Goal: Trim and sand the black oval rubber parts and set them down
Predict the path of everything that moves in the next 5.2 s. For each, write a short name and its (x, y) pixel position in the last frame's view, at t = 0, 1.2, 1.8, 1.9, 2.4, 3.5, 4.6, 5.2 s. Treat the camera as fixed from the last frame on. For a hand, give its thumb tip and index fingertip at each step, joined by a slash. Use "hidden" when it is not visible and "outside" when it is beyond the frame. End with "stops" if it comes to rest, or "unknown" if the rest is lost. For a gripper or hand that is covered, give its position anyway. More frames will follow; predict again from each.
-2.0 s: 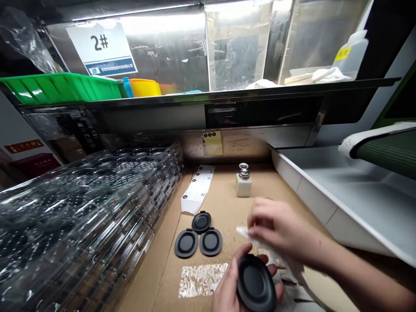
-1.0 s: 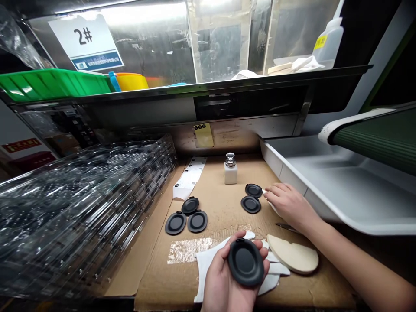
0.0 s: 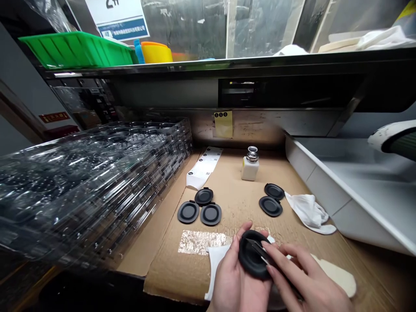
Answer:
black oval rubber part: (255, 254) (260, 254) (267, 262) (269, 264) (267, 261) (267, 266) (266, 265) (265, 261)
slim metal utility knife: (273, 263) (282, 272) (358, 264) (373, 272) stops
beige half-round sanding pad: (337, 277) (337, 277) (337, 277) (321, 269) (304, 302) (298, 259) (309, 303) (281, 291)
left hand: (237, 234)/(249, 224) (242, 235)/(253, 225) (245, 230)/(269, 233) (249, 234)/(273, 233) (245, 233)/(270, 237) (247, 233)/(267, 239) (248, 238)/(268, 239) (242, 235)/(269, 237)
right hand: (273, 273)/(262, 246) (278, 276)/(262, 251) (326, 264)/(317, 239) (314, 279)/(303, 247) (302, 301)/(283, 280) (292, 273)/(274, 256) outside/(283, 294) (282, 297)/(262, 281)

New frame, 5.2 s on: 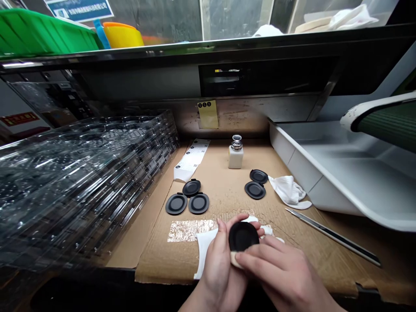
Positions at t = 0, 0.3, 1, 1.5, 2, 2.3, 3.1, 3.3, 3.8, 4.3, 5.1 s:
black oval rubber part: (244, 239) (249, 243) (246, 238) (247, 252) (254, 252) (247, 253) (244, 239) stops
beige half-round sanding pad: (240, 259) (273, 238) (250, 267) (243, 222) (271, 242) (291, 219) (267, 250) (264, 256) (262, 253) (287, 226) (289, 207)
left hand: (224, 219)/(248, 218) (226, 218)/(250, 212) (223, 222)/(249, 219) (226, 223)/(251, 214) (230, 220)/(256, 218) (226, 219)/(252, 218) (226, 226)/(248, 217) (226, 225)/(249, 217) (226, 221)/(248, 215) (223, 217)/(245, 213) (223, 213)/(244, 209)
right hand: (257, 266)/(239, 256) (282, 249)/(268, 233) (256, 263)/(245, 246) (250, 222)/(242, 209) (276, 249)/(257, 241) (295, 224)/(278, 218) (270, 264)/(254, 252) (271, 263)/(255, 252) (273, 261)/(257, 251) (289, 240)/(280, 225) (291, 217)/(284, 207)

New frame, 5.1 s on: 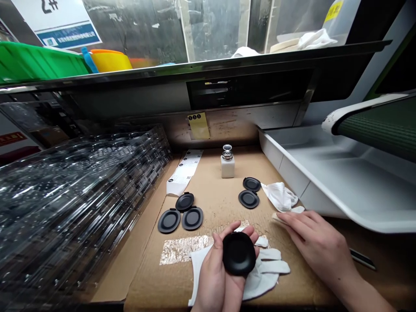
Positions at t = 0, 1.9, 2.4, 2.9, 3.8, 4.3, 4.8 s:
black oval rubber part: (239, 253) hidden (230, 192) stops
black oval rubber part: hidden outside hidden hidden (246, 269) (250, 277) (239, 265)
white wiping cloth: (281, 197) (281, 197) (281, 197) (281, 197) (229, 247) (237, 256) (266, 266)
beige half-round sanding pad: (281, 218) hidden (293, 249) stops
left hand: (216, 230)/(238, 223) (187, 187)/(189, 181) unknown

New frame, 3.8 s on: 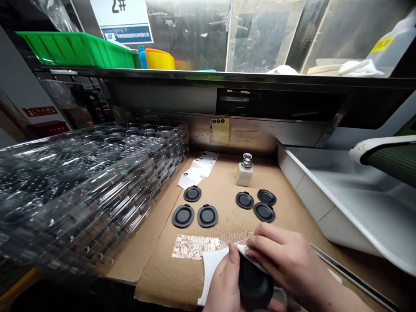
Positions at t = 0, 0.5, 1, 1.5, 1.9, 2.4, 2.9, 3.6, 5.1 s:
black oval rubber part: (254, 280) (258, 289) (247, 274) (249, 275) (253, 272) (255, 277) (252, 279) (246, 276) (241, 270)
white wiping cloth: (248, 252) (258, 263) (290, 279) (285, 207) (299, 215) stops
slim metal utility knife: (341, 270) (341, 270) (341, 270) (324, 255) (315, 247) (335, 274) (312, 283) (310, 279) (319, 250)
left hand: (238, 239)/(264, 252) (233, 247)/(267, 249) (224, 241)/(250, 236) (221, 238)/(254, 243) (232, 238)/(263, 244) (294, 311)/(278, 257) (281, 308)/(275, 256) (271, 298)/(271, 254) (270, 292)/(265, 251)
right hand: (251, 250)/(249, 254) (265, 263)/(258, 263) (275, 252)/(271, 251) (291, 202)/(289, 205) (317, 251)/(315, 247) (343, 288)/(325, 261) (349, 301)/(314, 275) (342, 294)/(309, 269) (341, 265)/(315, 247)

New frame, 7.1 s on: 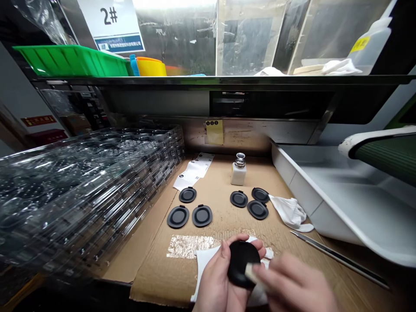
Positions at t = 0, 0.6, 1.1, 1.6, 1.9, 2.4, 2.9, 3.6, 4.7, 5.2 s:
black oval rubber part: (243, 263) (248, 269) (249, 268) (250, 267) (248, 267) (247, 267) (253, 272) (253, 274) (253, 271) (240, 248)
beige half-round sanding pad: (257, 276) (274, 263) (268, 266) (276, 260) (282, 252) (303, 264) (271, 299) (259, 302) (252, 247) (304, 266)
left hand: (225, 237)/(245, 238) (229, 240)/(248, 240) (231, 241)/(251, 242) (232, 240)/(252, 240) (230, 239)/(248, 240) (226, 239)/(252, 239) (233, 246)/(255, 245) (232, 247)/(254, 247) (231, 241)/(258, 245) (221, 228)/(239, 223)
right hand: (272, 282)/(255, 269) (275, 268)/(259, 248) (275, 270)/(260, 252) (273, 268)/(258, 252) (281, 251)/(269, 236) (304, 278)/(297, 255) outside/(273, 301) outside/(257, 302) (263, 266)/(250, 251) (299, 268)/(301, 248)

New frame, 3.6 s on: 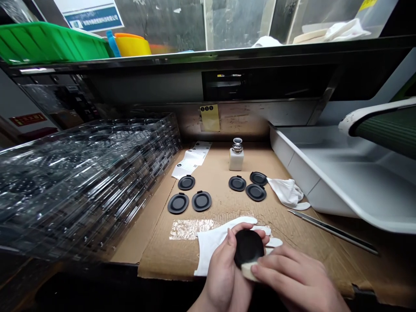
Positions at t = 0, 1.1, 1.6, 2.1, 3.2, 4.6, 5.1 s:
black oval rubber part: (249, 249) (249, 246) (237, 227) (235, 226) (232, 227) (237, 225) (238, 226)
beige half-round sanding pad: (254, 271) (248, 225) (299, 240) hidden (235, 215) (239, 235) (243, 238)
left hand: (229, 226)/(250, 225) (228, 221)/(253, 223) (218, 210)/(236, 205) (214, 212)/(236, 208) (214, 211)/(236, 209) (218, 212)/(238, 211) (220, 212)/(241, 212)
right hand: (270, 284)/(252, 271) (258, 241)/(246, 228) (294, 241)/(296, 224) unknown

